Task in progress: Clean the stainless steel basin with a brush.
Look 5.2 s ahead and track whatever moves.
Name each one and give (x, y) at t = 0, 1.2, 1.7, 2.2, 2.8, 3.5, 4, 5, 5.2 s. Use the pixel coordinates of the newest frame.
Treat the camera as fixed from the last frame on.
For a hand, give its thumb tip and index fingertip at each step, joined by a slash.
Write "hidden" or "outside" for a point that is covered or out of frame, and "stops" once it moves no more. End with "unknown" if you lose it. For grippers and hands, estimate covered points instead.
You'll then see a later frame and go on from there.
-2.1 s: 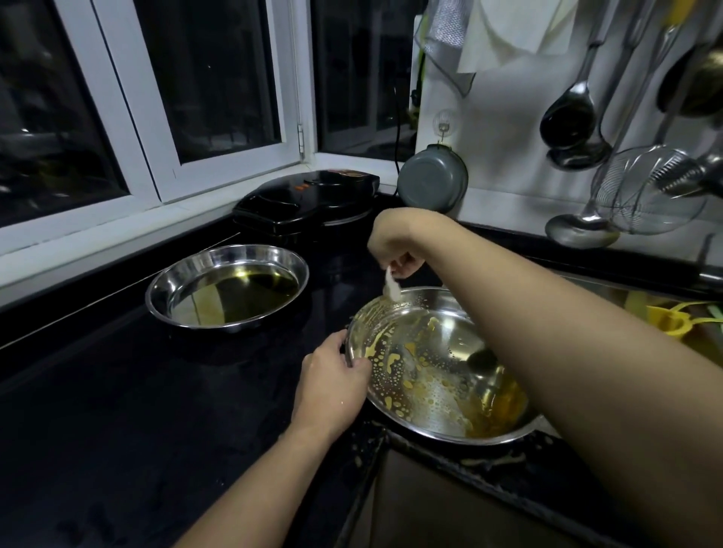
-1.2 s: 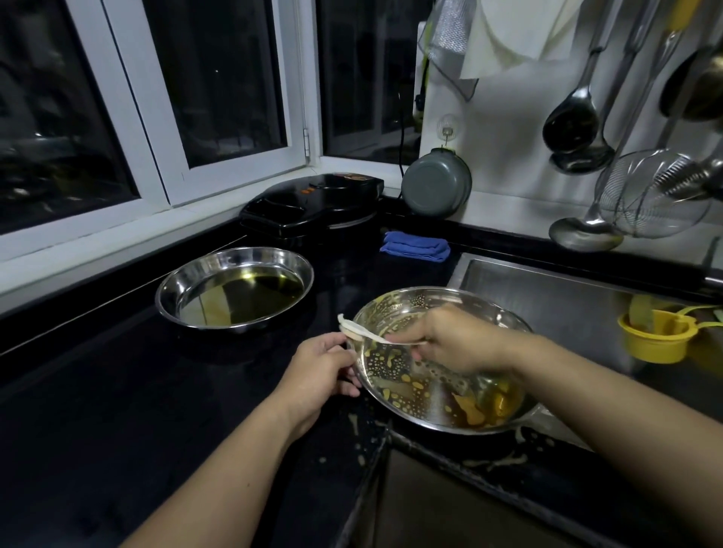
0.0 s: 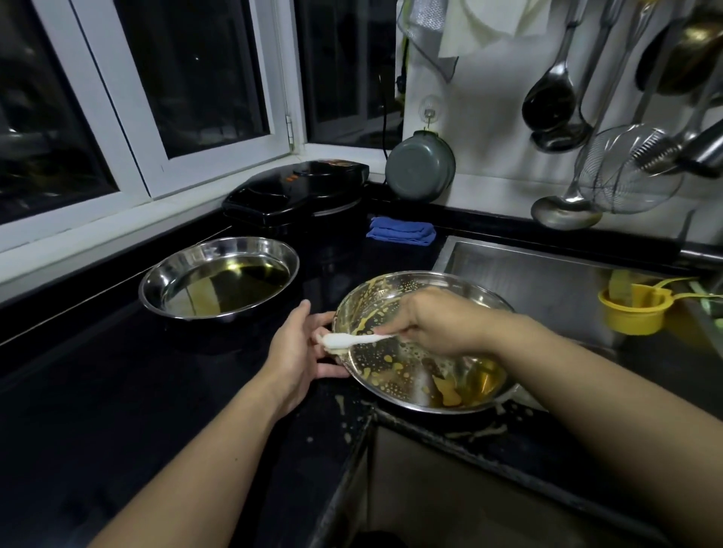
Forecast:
stainless steel basin with yellow suds: (425, 353) (432, 350) (423, 354) (435, 352) (433, 351) (436, 359) (428, 352) (433, 370) (421, 343)
small white brush: (356, 339) (366, 294) (348, 307) (366, 284) (386, 291) (371, 345) (355, 337) (370, 375) (452, 388)
left hand: (309, 302)/(342, 317) (339, 340)/(353, 320) (338, 341)/(354, 323) (337, 340)/(351, 323) (337, 342)/(353, 322) (338, 342)/(353, 323) (338, 343)/(344, 316) (335, 335)/(344, 329) (332, 332)/(336, 326)
right hand: (397, 332)/(370, 329) (383, 270)/(379, 279) (347, 271)/(349, 278) (378, 257)/(371, 266) (401, 277)/(405, 290) (384, 325)/(388, 329) (380, 324)/(394, 329) (391, 369)/(405, 376) (470, 380)/(466, 383)

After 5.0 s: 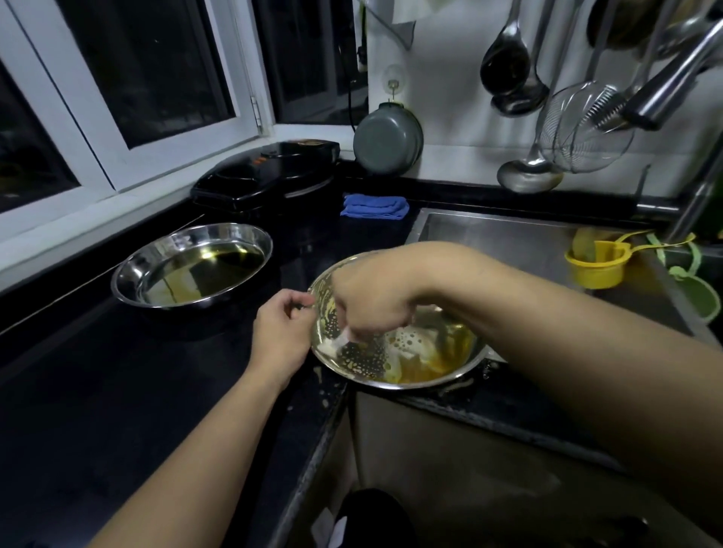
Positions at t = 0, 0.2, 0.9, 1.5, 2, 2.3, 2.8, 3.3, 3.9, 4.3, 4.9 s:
stainless steel basin with yellow suds: (404, 334) (392, 311) (365, 288) (377, 270) (376, 284) (377, 285) (385, 285) (381, 295) (386, 292) (379, 295) (380, 295)
small white brush: (339, 341) (415, 346) (383, 334) (367, 340) (429, 322) (447, 311) (461, 270) (473, 278) (483, 315) (517, 292) (484, 303)
left hand: (309, 310)/(317, 304) (306, 307)/(309, 301) (295, 302)/(269, 283) (297, 298)/(285, 269) (300, 301)/(286, 266) (299, 300)/(283, 269) (303, 300)/(295, 272) (303, 304)/(299, 284) (430, 343)/(430, 342) (361, 350)/(386, 342) (393, 364)/(390, 365)
right hand: (358, 334)/(372, 340) (430, 337)/(428, 340) (407, 344)/(402, 343) (388, 336)/(419, 345) (453, 296)/(447, 298) (470, 286)/(470, 290) (469, 241)/(469, 238) (504, 249)/(505, 251) (517, 318)/(492, 310) (553, 291)/(531, 290) (513, 302)/(489, 295)

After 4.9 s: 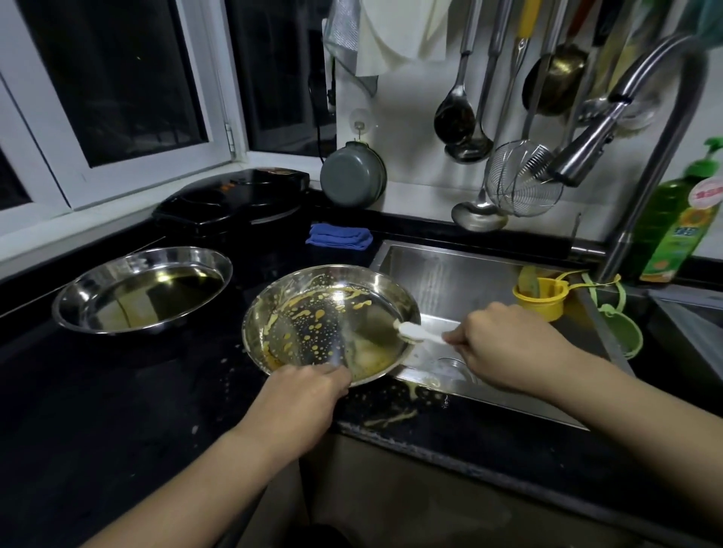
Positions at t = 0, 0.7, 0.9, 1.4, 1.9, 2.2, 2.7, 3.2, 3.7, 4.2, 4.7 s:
stainless steel basin with yellow suds: (331, 325) (383, 334) (389, 350) (390, 351) (380, 347) (389, 348) (385, 350) (387, 347) (381, 346) (369, 334) (353, 335)
small white brush: (427, 336) (392, 381) (377, 393) (384, 304) (333, 364) (392, 356) (365, 315) (379, 353) (359, 381) (395, 355) (392, 327)
left hand: (340, 395)/(337, 396) (314, 382)/(322, 384) (301, 383)/(313, 351) (309, 365)/(317, 337) (304, 361)/(309, 317) (301, 359)/(312, 314) (305, 360)/(314, 325) (305, 363)/(310, 322) (304, 361)/(304, 319) (312, 381)/(309, 374) (339, 395)/(355, 384)
right hand: (451, 336)/(432, 329) (426, 369)/(405, 374) (409, 381)/(386, 382) (413, 306)/(412, 311) (354, 360)/(362, 371) (429, 344)/(405, 357) (399, 321)/(390, 328) (408, 351)/(402, 361) (387, 376)/(391, 406) (423, 347)/(415, 353) (427, 335)/(427, 337)

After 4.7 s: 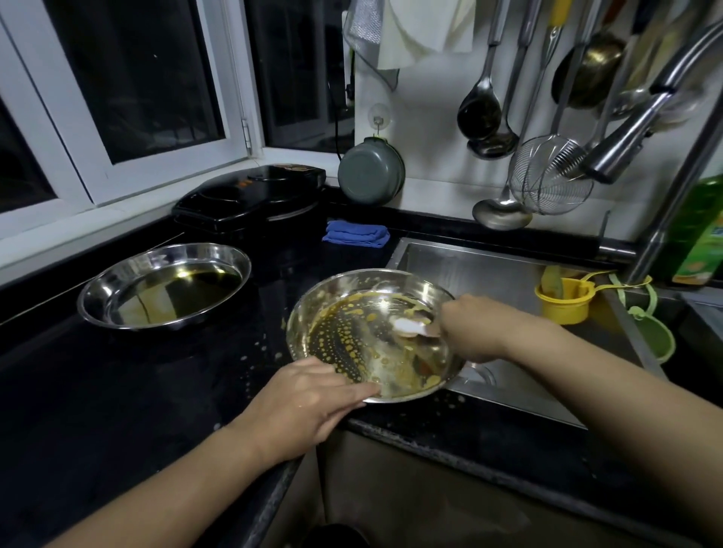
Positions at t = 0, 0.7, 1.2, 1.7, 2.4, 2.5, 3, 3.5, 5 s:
stainless steel basin with yellow suds: (376, 336) (353, 345) (363, 358) (367, 358) (374, 362) (375, 360) (378, 358) (372, 361) (371, 321)
small white brush: (415, 328) (423, 336) (420, 317) (407, 316) (351, 333) (367, 317) (374, 308) (329, 335) (446, 315)
left hand: (362, 397)/(378, 385) (316, 413)/(315, 393) (368, 441)/(377, 377) (347, 434)/(339, 407) (372, 428)/(378, 413) (372, 430)/(376, 414) (378, 431)/(390, 417) (375, 430)/(394, 417) (350, 377)/(364, 372)
right hand: (451, 336)/(451, 338) (451, 334)/(428, 334) (442, 322)/(433, 330) (430, 329)/(426, 328) (368, 341)/(374, 347) (389, 323)/(398, 331) (396, 321)/(396, 321) (356, 344)/(340, 341) (462, 289)/(464, 295)

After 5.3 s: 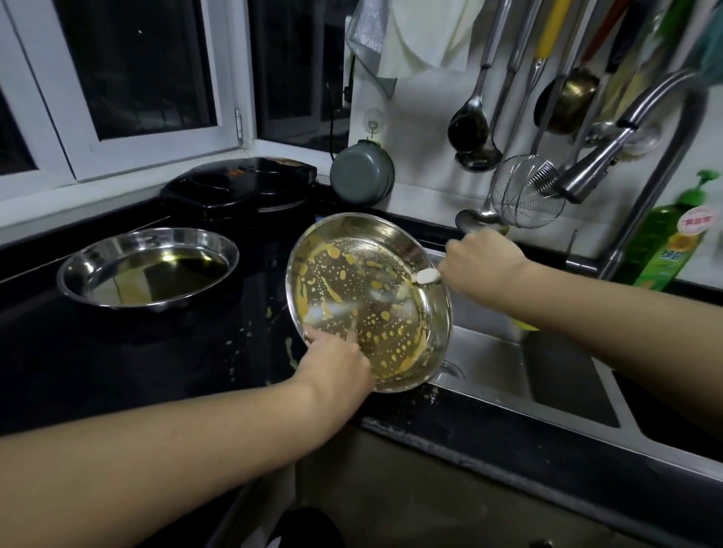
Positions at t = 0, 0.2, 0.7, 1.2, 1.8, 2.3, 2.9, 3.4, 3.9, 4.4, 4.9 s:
stainless steel basin with yellow suds: (368, 302) (366, 302) (357, 306) (352, 311) (359, 306) (366, 320) (370, 350) (366, 339) (357, 325) (368, 325) (372, 325)
small white brush: (430, 275) (433, 345) (421, 367) (444, 341) (395, 379) (418, 368) (328, 317) (432, 335) (437, 364) (441, 359) (443, 350)
left hand: (346, 357)/(370, 341) (341, 362)/(360, 343) (342, 370)/(362, 352) (335, 376)/(344, 368) (348, 379)/(362, 361) (324, 367)/(332, 367) (250, 366)/(282, 333) (326, 407)/(342, 374) (404, 380)/(383, 371) (373, 391)/(360, 378) (374, 381)/(380, 378)
right hand: (455, 263)/(457, 270) (465, 326)/(460, 330) (467, 344)/(462, 358) (484, 342)/(464, 344) (432, 359)/(434, 368) (439, 349)/(430, 352) (356, 326)/(355, 334) (456, 324)/(454, 333) (474, 367)/(450, 362) (479, 353)/(452, 357) (462, 314)/(455, 315)

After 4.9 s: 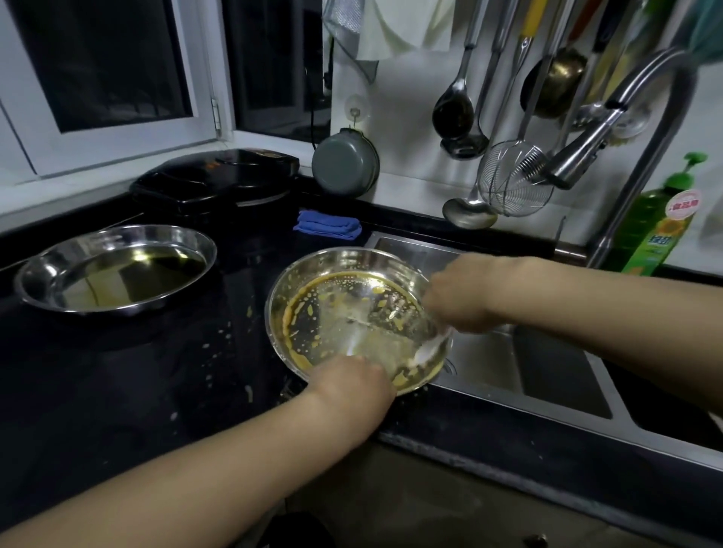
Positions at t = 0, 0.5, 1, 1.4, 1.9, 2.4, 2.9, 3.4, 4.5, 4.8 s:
stainless steel basin with yellow suds: (357, 322) (373, 329) (382, 334) (380, 334) (385, 334) (379, 341) (388, 336) (385, 338) stops
small white brush: (432, 346) (432, 300) (388, 273) (429, 286) (394, 261) (326, 293) (376, 271) (360, 264) (314, 298) (329, 282)
left hand: (360, 381)/(367, 377) (370, 383)/(375, 380) (377, 380)/(374, 382) (375, 381)/(371, 381) (389, 388)/(376, 382) (382, 382)/(379, 374) (380, 388)/(375, 380) (379, 381)/(368, 388) (346, 408)/(385, 394) (351, 402)/(387, 397)
right hand: (450, 308)/(443, 309) (451, 273)/(457, 283) (410, 256)/(415, 259) (449, 270)/(445, 273) (420, 281)/(411, 283) (351, 308)/(339, 304) (392, 260)/(393, 264) (368, 242)/(368, 246) (351, 312)/(324, 305) (365, 297)/(340, 292)

